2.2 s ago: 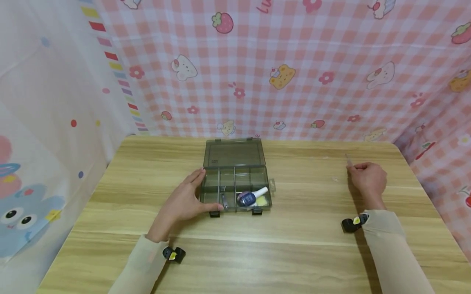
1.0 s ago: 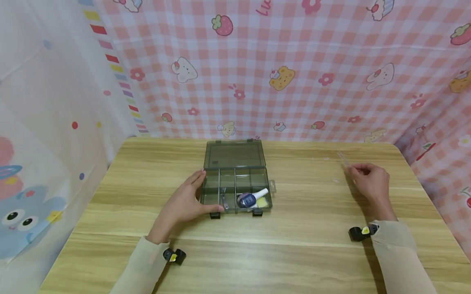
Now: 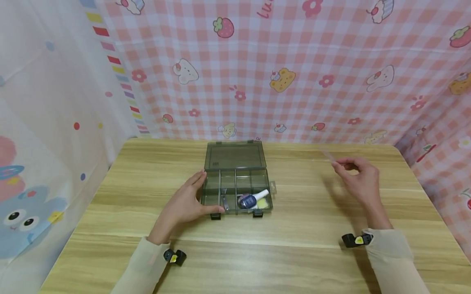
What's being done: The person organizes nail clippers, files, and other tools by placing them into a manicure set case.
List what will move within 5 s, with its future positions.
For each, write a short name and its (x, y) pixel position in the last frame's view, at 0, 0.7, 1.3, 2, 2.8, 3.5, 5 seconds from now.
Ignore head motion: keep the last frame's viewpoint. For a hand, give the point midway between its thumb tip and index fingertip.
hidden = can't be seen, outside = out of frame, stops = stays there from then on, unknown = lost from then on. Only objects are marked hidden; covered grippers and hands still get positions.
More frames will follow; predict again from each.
clear glass nail file: (330, 158) (302, 160) (279, 164) (255, 170) (250, 184) stops
right hand: (330, 161) (306, 165) (285, 168) (261, 173) (258, 173) (282, 166) (328, 178)

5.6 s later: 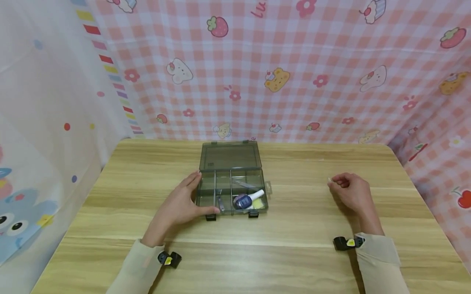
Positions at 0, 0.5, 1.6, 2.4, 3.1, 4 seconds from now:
clear false nail tip: (330, 180) (329, 181) (313, 178) (289, 180) (264, 180) (233, 177)
right hand: (326, 179) (326, 179) (310, 177) (287, 179) (262, 180) (233, 177)

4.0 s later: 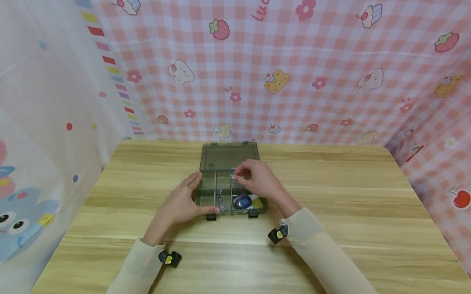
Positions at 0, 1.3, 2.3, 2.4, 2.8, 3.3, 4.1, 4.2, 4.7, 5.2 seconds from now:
clear false nail tip: (320, 161) (320, 161) hidden hidden hidden hidden (318, 162) (318, 162) (317, 163) (308, 161)
right hand: (233, 177) (238, 166) (283, 156) (288, 155) (301, 152) (311, 155) (314, 161) (314, 161) (313, 160) (305, 160)

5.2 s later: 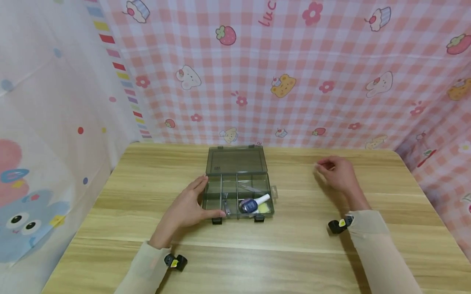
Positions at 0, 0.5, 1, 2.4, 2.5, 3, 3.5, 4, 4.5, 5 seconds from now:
clear false nail tip: (315, 165) (303, 166) (289, 168) (241, 175) (239, 177) (233, 181) hidden hidden hidden hidden
right hand: (312, 164) (299, 165) (287, 167) (241, 176) (238, 177) (232, 180) (236, 174) (252, 167) (274, 159) (294, 155)

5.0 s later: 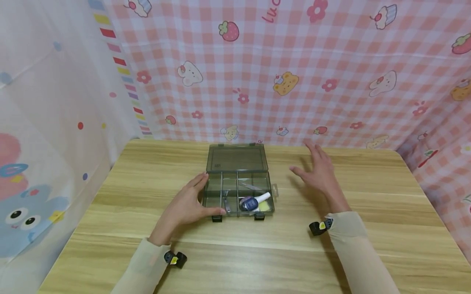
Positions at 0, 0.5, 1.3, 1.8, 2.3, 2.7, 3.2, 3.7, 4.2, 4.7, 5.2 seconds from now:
clear false nail tip: (313, 164) (313, 164) (311, 165) (311, 164) (309, 164) (299, 164) (286, 163) (269, 166) (250, 170) (238, 179) (233, 178)
right hand: (295, 153) (309, 156) (309, 165) (310, 164) (307, 164) (296, 164) (284, 163) (267, 166) (249, 170) (237, 178) (234, 177)

